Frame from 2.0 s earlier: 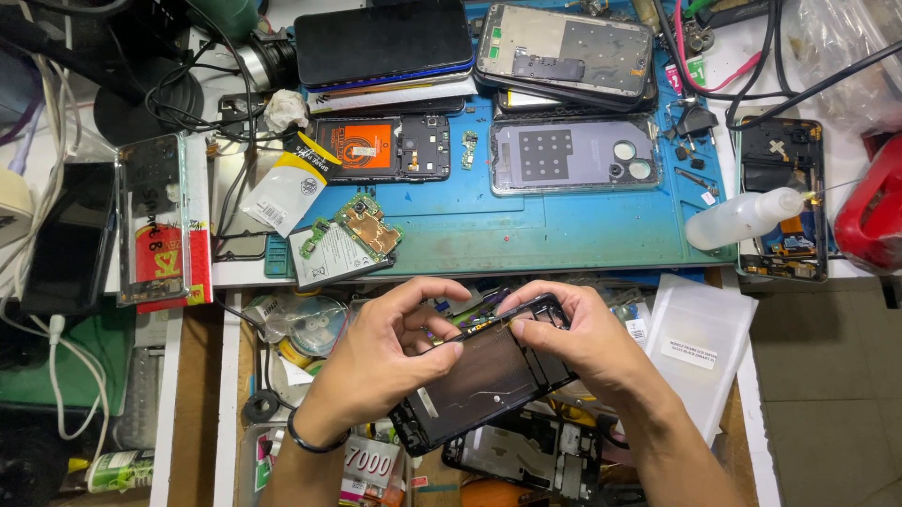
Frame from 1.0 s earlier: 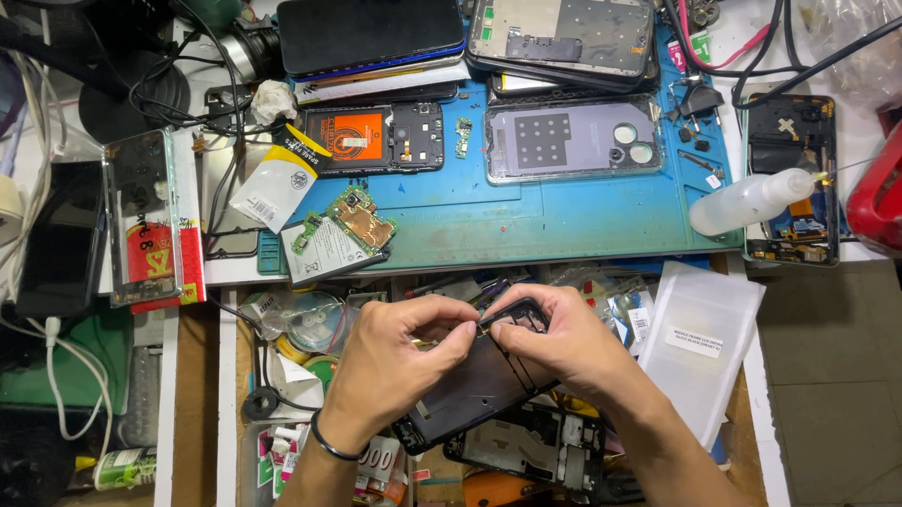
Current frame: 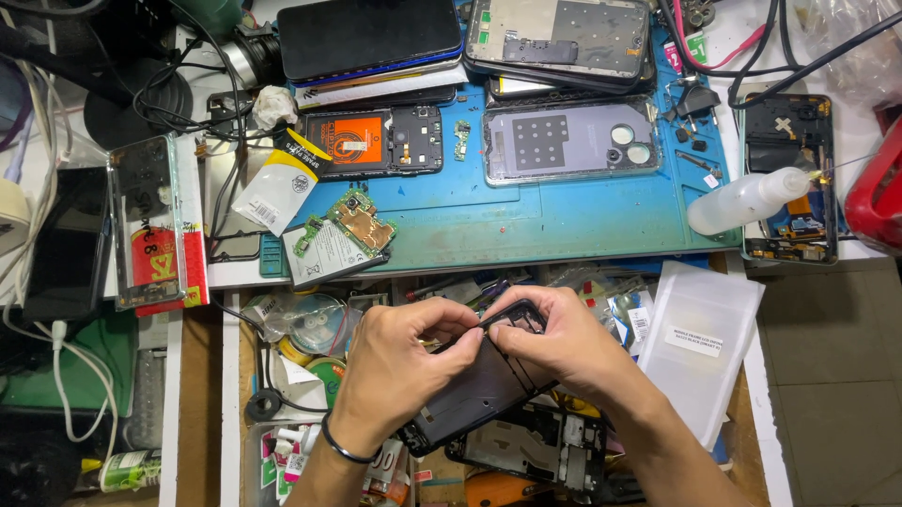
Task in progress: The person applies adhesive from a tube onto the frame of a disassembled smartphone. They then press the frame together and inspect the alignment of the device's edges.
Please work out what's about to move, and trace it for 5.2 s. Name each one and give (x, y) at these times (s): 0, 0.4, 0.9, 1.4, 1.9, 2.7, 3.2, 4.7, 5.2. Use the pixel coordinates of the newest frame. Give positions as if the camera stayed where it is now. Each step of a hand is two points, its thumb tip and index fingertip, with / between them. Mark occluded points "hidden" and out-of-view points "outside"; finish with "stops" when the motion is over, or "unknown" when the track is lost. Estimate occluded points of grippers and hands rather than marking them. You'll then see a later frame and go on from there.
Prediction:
black phone frame with glossy screen: (474, 377) (476, 376) (473, 377) (476, 378) (477, 381) (478, 381) (478, 380) (491, 348) (487, 354)
left hand: (475, 333)/(477, 328) (475, 336)/(477, 328) (460, 330)/(471, 322) (467, 329)/(477, 331) (469, 333)/(473, 344) stops
right hand: (495, 330)/(484, 329) (494, 331)/(483, 331) (492, 320)/(492, 316) (491, 325)/(487, 320) (493, 327)/(486, 324) (486, 334)/(488, 329) (485, 339)/(487, 332) (491, 349)/(488, 331) (521, 341)/(498, 331)

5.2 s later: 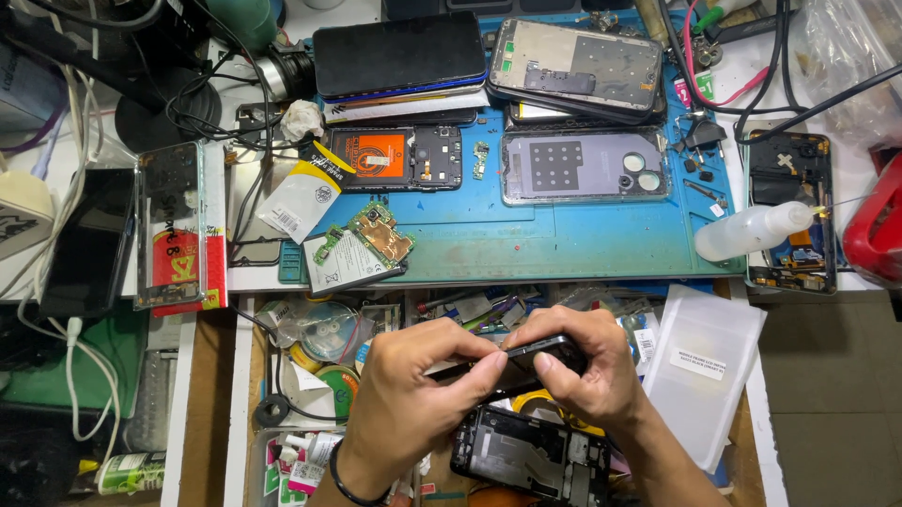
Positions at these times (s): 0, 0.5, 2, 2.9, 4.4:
black phone frame with glossy screen: (505, 369) (499, 420) (524, 373) (519, 358) (530, 336)
left hand: (501, 356)/(497, 364) (507, 359)/(508, 360) (489, 327)/(487, 323) (488, 330)/(486, 323) (529, 359)/(522, 325)
right hand: (536, 357)/(513, 347) (538, 337)/(521, 316) (504, 335)/(531, 255) (511, 331)/(539, 241) (547, 319)/(565, 229)

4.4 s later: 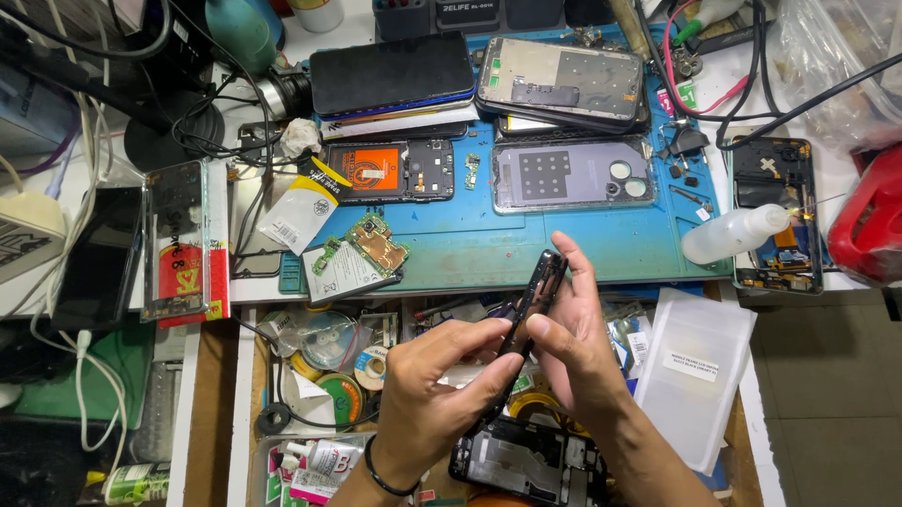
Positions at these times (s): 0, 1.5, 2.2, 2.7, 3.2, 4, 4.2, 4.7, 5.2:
black phone frame with glossy screen: (519, 338) (549, 361) (552, 367) (557, 371) (553, 366) (554, 360) (553, 361) (571, 341) (583, 336)
black phone midframe with silver metal plate: (528, 461) (528, 461) (528, 461) (528, 461) (528, 461) (528, 461) (528, 461) (528, 461) (548, 467)
B-7000 adhesive tube: (342, 459) (358, 474) (377, 490) (383, 481) (384, 491) (373, 489) (372, 487) (355, 477) (355, 477)
left hand: (517, 360)/(509, 326) (341, 459)/(293, 435) (352, 501)/(355, 478) (365, 460)/(332, 484) outside/(362, 480) outside/(341, 478) (334, 485)/outside (348, 461)/(335, 423) (492, 458)/(541, 418)
right hand: (534, 321)/(553, 235) (590, 298)/(553, 240) (598, 293)/(546, 241) (596, 299)/(545, 243) (586, 297)/(547, 241) (587, 296)/(560, 237) (587, 298)/(562, 236) (609, 284)/(584, 229) (625, 276)/(600, 224)

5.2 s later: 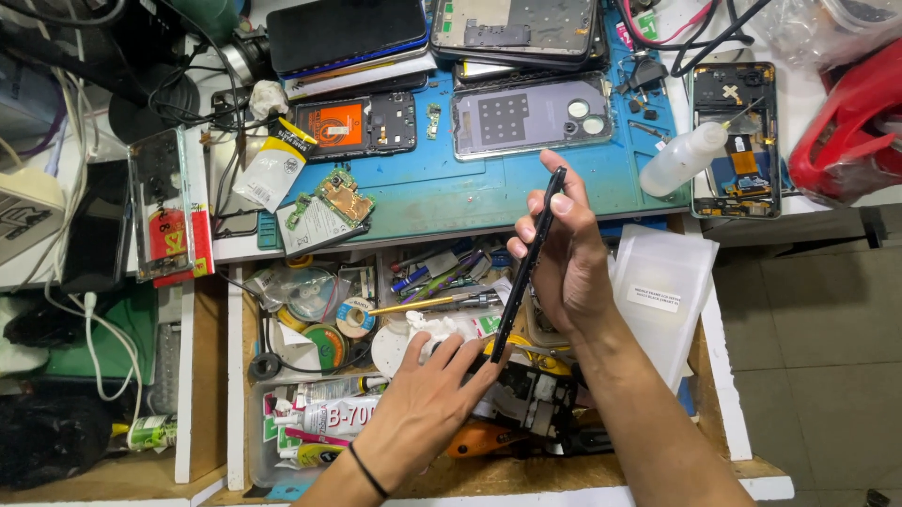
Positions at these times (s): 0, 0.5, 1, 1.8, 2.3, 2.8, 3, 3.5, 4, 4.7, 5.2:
black phone frame with glossy screen: (528, 265) (538, 260) (551, 251) (520, 272) (531, 265) (493, 282) stops
black phone midframe with silver metal plate: (510, 394) (440, 401) (394, 366) (441, 293) (337, 219) (430, 273) stops
left hand: (461, 390)/(504, 351) (397, 392)/(416, 380) (380, 408)/(335, 335) (451, 355)/(440, 281) (385, 267)/(356, 203) (468, 334)/(444, 246) (470, 331)/(452, 249) (475, 340)/(455, 251) (476, 341)/(451, 252) (477, 344)/(452, 254) (466, 332)/(455, 252)
right hand: (558, 201)/(545, 157) (568, 198)/(554, 155) (587, 190)/(572, 148) (544, 206)/(531, 164) (561, 194)/(540, 154) (502, 224)/(505, 173) (493, 229)/(492, 181) (494, 226)/(491, 181) stops

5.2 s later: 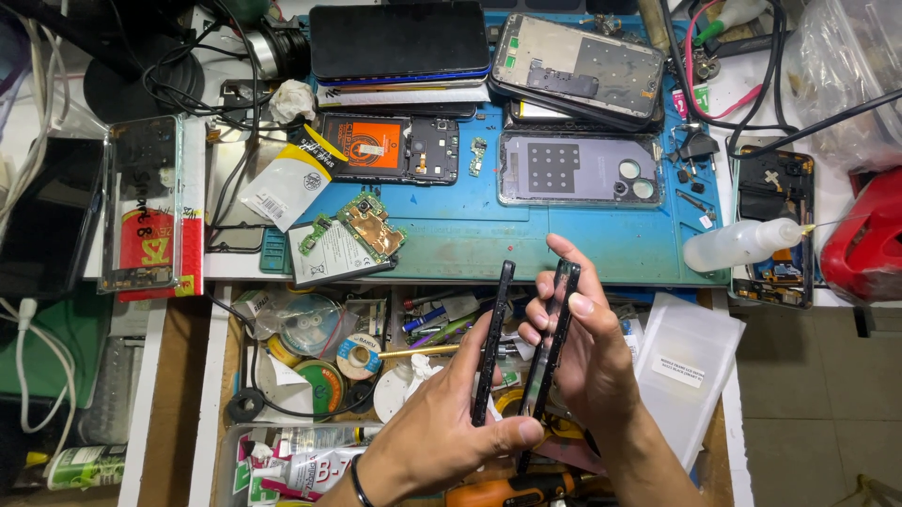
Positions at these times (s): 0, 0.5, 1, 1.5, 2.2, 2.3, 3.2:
black phone frame with glossy screen: (547, 362) (551, 364) (555, 361) (580, 345) (565, 356) (564, 357) (568, 372)
black phone midframe with silver metal plate: (492, 344) (492, 340) (489, 340) (488, 407) (488, 470) stops
B-7000 adhesive tube: (323, 469) (323, 469) (323, 469) (323, 469) (339, 479) (339, 478) (362, 455)
left hand: (539, 426)/(496, 309) (524, 398)/(502, 308) (512, 387)/(500, 308) (481, 451)/(483, 394) (311, 501)/(298, 473) (310, 495)/(299, 469) (379, 458)/(371, 412)
right hand: (576, 298)/(550, 238) (591, 302)/(552, 237) (577, 311)/(568, 227) (606, 310)/(587, 225) (597, 313)/(573, 227) (599, 311)/(572, 226) (608, 327)/(562, 227)

